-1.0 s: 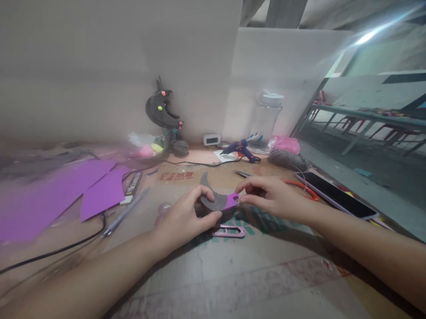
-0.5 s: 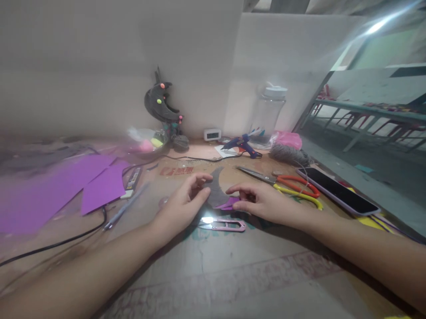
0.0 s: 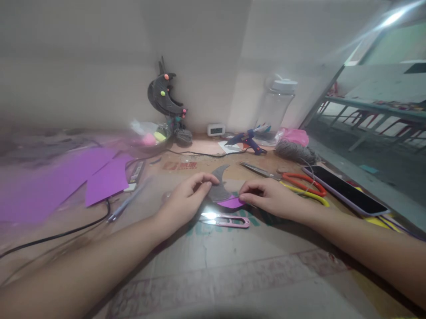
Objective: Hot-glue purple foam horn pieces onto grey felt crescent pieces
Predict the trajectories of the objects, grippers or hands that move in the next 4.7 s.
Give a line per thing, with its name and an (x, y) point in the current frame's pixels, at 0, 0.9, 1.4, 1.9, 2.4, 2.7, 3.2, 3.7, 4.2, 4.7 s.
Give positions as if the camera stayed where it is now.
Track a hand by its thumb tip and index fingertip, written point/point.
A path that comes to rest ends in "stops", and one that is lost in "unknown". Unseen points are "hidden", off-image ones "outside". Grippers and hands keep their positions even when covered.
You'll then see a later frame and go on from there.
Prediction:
grey crescent with purple foam tip: (220, 193) (223, 192) (223, 191) (225, 192) (228, 193) (228, 191) (219, 180) (222, 176) (225, 173) (225, 174)
right hand: (239, 197)/(241, 202) (239, 197)/(235, 200) (240, 192)/(237, 196) (241, 190)/(240, 195) (242, 187)/(241, 191) (242, 184)/(239, 184) (239, 184)/(242, 198) (242, 179)/(244, 186) (245, 177)/(246, 184) (246, 179)/(244, 184)

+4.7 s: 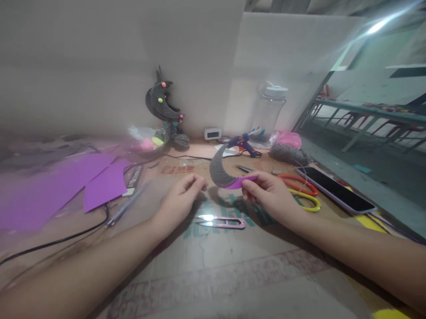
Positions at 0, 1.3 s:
grey crescent with purple foam tip: (221, 176) (218, 188)
left hand: (204, 179)/(205, 188) (205, 180)/(207, 197)
right hand: (241, 181)/(239, 186) (233, 193)/(239, 206)

